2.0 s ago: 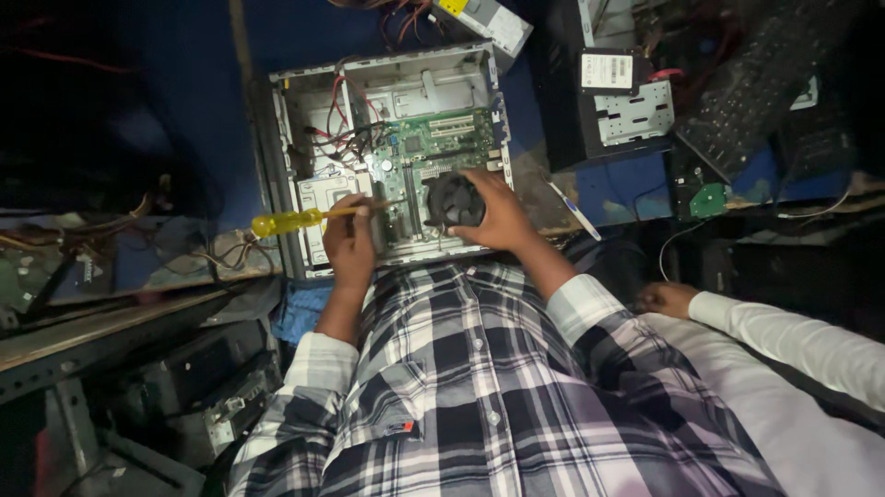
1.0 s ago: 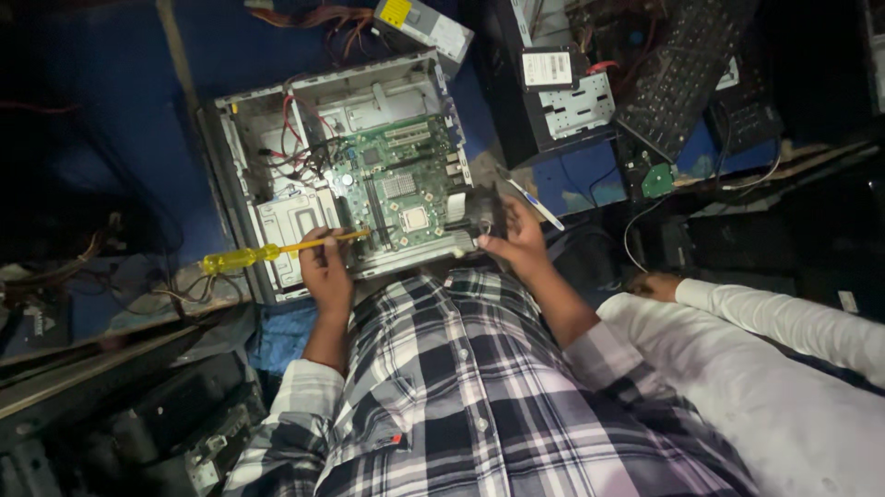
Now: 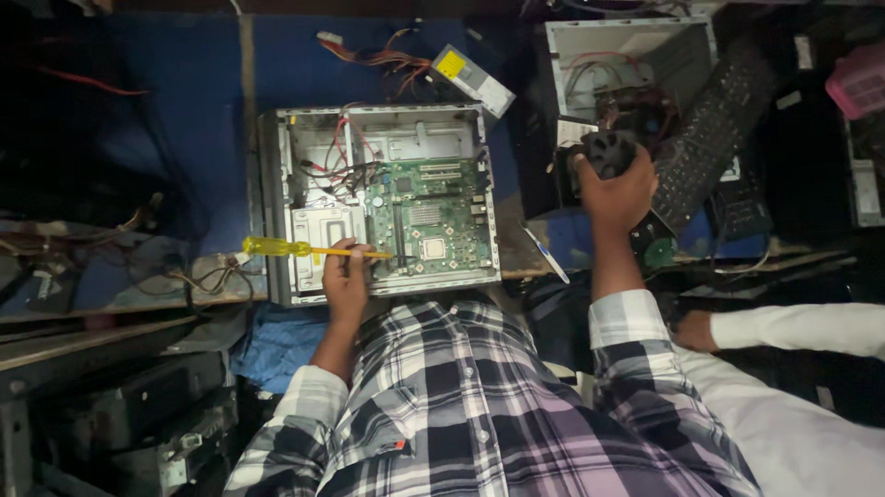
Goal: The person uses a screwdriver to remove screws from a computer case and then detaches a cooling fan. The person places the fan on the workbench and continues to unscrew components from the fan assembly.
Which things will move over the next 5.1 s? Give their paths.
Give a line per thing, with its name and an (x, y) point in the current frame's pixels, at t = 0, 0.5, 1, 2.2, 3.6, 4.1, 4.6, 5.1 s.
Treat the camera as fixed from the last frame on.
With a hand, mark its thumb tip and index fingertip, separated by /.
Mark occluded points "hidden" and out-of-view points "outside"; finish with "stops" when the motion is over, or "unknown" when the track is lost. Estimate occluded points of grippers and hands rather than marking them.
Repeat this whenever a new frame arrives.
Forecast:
yellow-handled screwdriver: (315, 251) (317, 252) (319, 253) (517, 214) (447, 176) (414, 205) (424, 193) (320, 219)
black CPU cooling fan: (603, 156) (606, 158) (613, 162) (626, 167) stops
open computer case with green motherboard: (378, 202) (378, 202) (378, 202) (380, 201) (328, 165) (305, 140) (281, 139) (308, 123)
left hand: (356, 251)/(354, 239) (358, 254)/(357, 243) (359, 255)/(358, 242) (364, 280)/(338, 254) (360, 252)/(348, 267) (279, 214)/(266, 224) (359, 220)/(350, 204) (355, 251)/(362, 250)
right hand: (580, 160)/(634, 144) (571, 168)/(641, 149) (582, 170)/(646, 153) (491, 266)/(509, 264) (431, 238)/(448, 233) (432, 253)/(447, 253) (440, 256)/(444, 248) (470, 140)/(490, 106)

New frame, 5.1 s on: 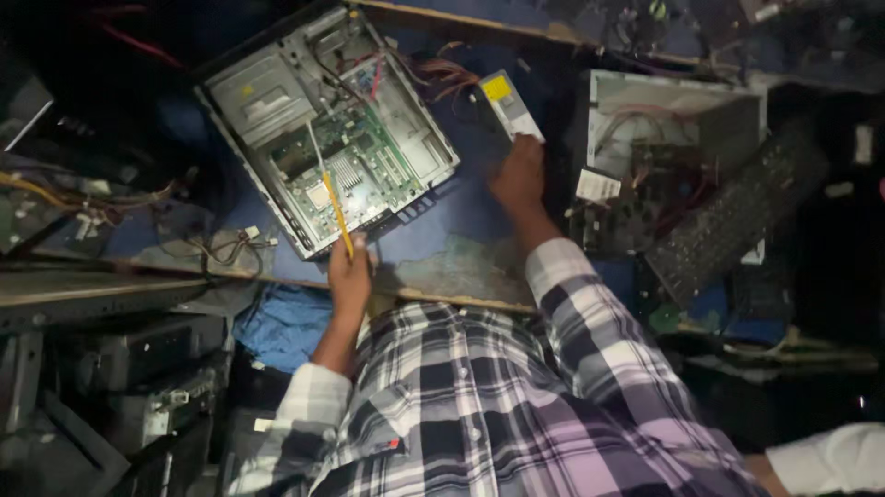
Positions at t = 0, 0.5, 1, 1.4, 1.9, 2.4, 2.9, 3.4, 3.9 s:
yellow-handled screwdriver: (337, 210) (349, 256) (398, 234) (379, 243) (368, 225) (344, 232) (335, 233) (328, 238) (321, 232)
open computer case with green motherboard: (326, 131) (326, 131) (326, 131) (365, 137) (367, 145) (356, 150) (343, 145) (335, 152) (332, 143)
silver power supply with fan grille and wires: (510, 110) (512, 115) (516, 179) (527, 201) (560, 185) (556, 188) (505, 224) (490, 227) hidden
left hand: (362, 247)/(369, 247) (365, 280)/(366, 272) (392, 264)/(395, 255) (372, 257)/(368, 241) (344, 247)/(347, 231) (325, 264)/(324, 245) (321, 257)/(320, 246) (337, 256)/(318, 251) (338, 250)/(315, 244)
right hand: (493, 168)/(518, 141) (493, 154)/(528, 146) (501, 209)/(512, 207) (521, 224)/(543, 221) (533, 216)/(576, 201) (533, 222)/(573, 203) (492, 258)/(528, 243) (471, 262)/(509, 237) (412, 115)/(428, 111)

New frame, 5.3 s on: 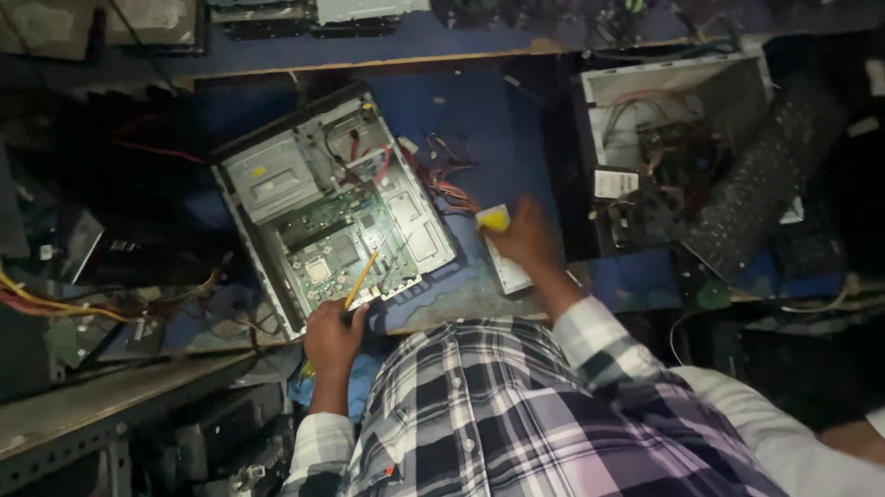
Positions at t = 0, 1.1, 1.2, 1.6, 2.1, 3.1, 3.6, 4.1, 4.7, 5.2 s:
yellow-handled screwdriver: (353, 293) (352, 294) (353, 295) (375, 304) (407, 314) (485, 279) (516, 297) (436, 324) (414, 312) (425, 263)
silver power supply with fan grille and wires: (505, 250) (522, 285) (521, 286) (518, 282) (529, 309) (533, 316) (585, 343) (537, 339) (495, 293) (490, 310)
left hand: (366, 308)/(348, 305) (354, 311)/(346, 301) (353, 309)/(347, 298) (375, 318)/(368, 309) (404, 331)/(399, 322) (472, 282)/(477, 271) (511, 310)/(501, 288) (433, 366)/(432, 337) (415, 341)/(403, 325) (421, 297)/(429, 289)
right hand: (486, 232)/(526, 200) (527, 296)/(539, 288) (512, 297)/(539, 271) (504, 304)/(532, 269) (531, 335)/(530, 287) (523, 342)/(540, 297) (579, 376)/(602, 320) (545, 366)/(537, 308) (494, 313)/(491, 281) (483, 336)/(486, 277)

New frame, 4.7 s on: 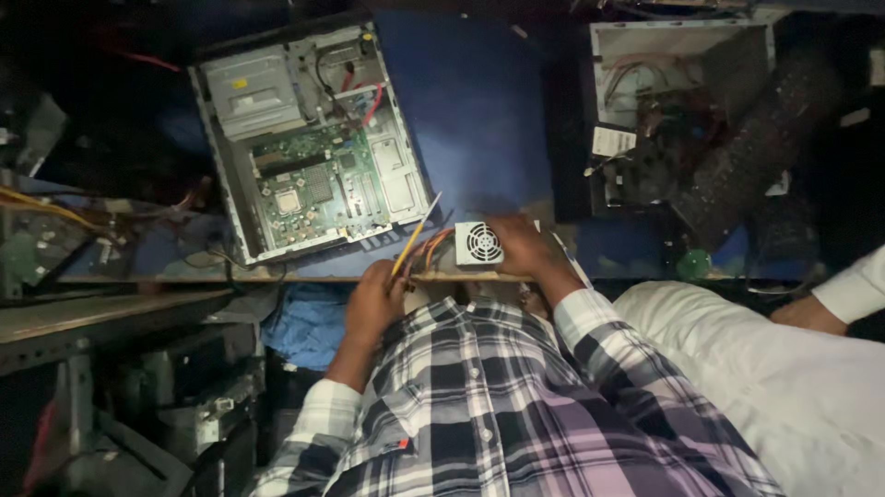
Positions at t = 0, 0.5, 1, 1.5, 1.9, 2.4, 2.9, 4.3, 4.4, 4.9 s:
yellow-handled screwdriver: (405, 254) (422, 201) (512, 229) (533, 246) (519, 226) (514, 224) (514, 223) (490, 233) (491, 228) (515, 215)
silver power supply with fan grille and wires: (488, 243) (482, 258) (495, 250) (503, 252) (498, 253) (498, 255) (495, 256) (505, 259) stops
left hand: (405, 283)/(393, 266) (415, 234)/(423, 228) (460, 205)/(466, 192) (496, 240)/(502, 224) (489, 236)/(502, 224) (489, 233)/(501, 222) (491, 233)/(496, 221) (477, 276)/(476, 234) stops
right hand: (486, 262)/(485, 231) (473, 283)/(481, 224) (568, 274)/(579, 257) (537, 264)/(556, 235) (516, 240)/(533, 210) (512, 241)/(526, 209) (516, 227)/(522, 211) (507, 245)/(517, 253) (518, 240)/(521, 249) (531, 219)/(542, 205)

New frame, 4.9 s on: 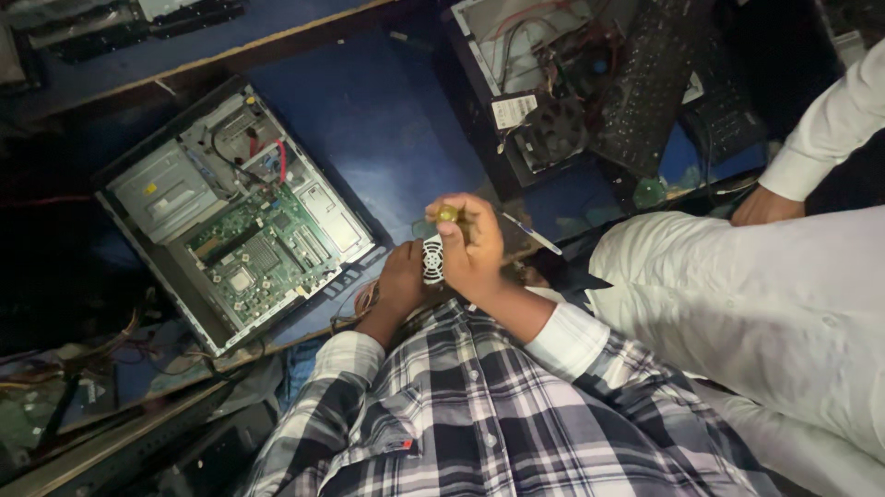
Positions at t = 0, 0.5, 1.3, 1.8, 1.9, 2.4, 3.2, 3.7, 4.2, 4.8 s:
yellow-handled screwdriver: (442, 217) (417, 253) (438, 237) (430, 236) (434, 241) (432, 242) (415, 243) (423, 250) (426, 246) (420, 237)
silver power supply with fan grille and wires: (441, 260) (443, 272) (430, 277) stops
left hand: (442, 284)/(422, 241) (441, 288)/(425, 245) (431, 250)/(431, 239) (435, 244)/(439, 232) (439, 244)/(443, 235) (439, 254)/(441, 239) (432, 250)/(428, 246) stops
right hand: (443, 222)/(450, 204) (417, 256)/(442, 262) (420, 235)/(425, 237) (565, 450)/(479, 380) outside/(518, 442) (401, 252)/(401, 205) (401, 229)/(429, 256) (417, 228)/(444, 259) (414, 269)/(421, 238) (409, 213)/(419, 248)

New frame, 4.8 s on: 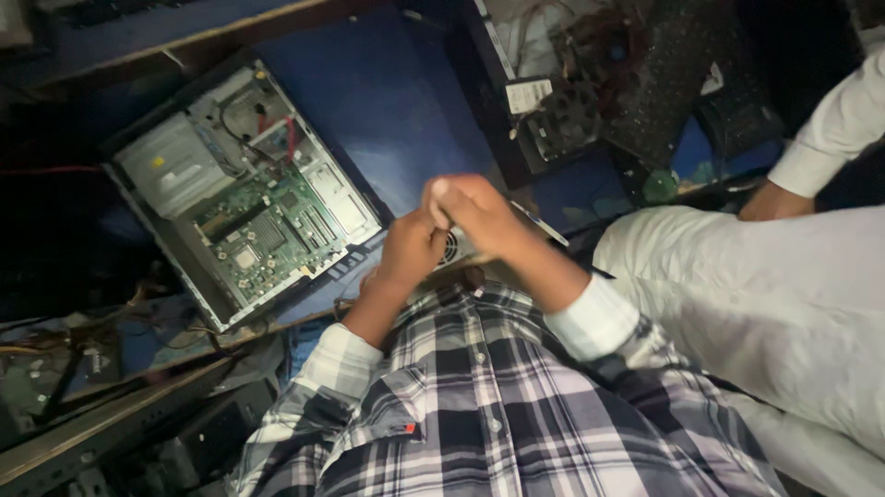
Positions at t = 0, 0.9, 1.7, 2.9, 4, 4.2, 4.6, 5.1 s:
yellow-handled screwdriver: (442, 211) (452, 200) (459, 217) (442, 236) (403, 258) (387, 263) (394, 266) (390, 271)
left hand: (449, 226)/(448, 217) (454, 220)/(453, 205) (456, 227)/(457, 212) (448, 234)/(451, 220) (434, 243)/(430, 233) (426, 245)/(421, 237) stops
right hand: (438, 182)/(444, 220) (447, 209)/(460, 188) (437, 232)/(437, 184) (470, 206)/(464, 189) (489, 221)/(485, 214) (531, 212)/(531, 207) (562, 189)/(568, 184) (567, 181)/(568, 177)

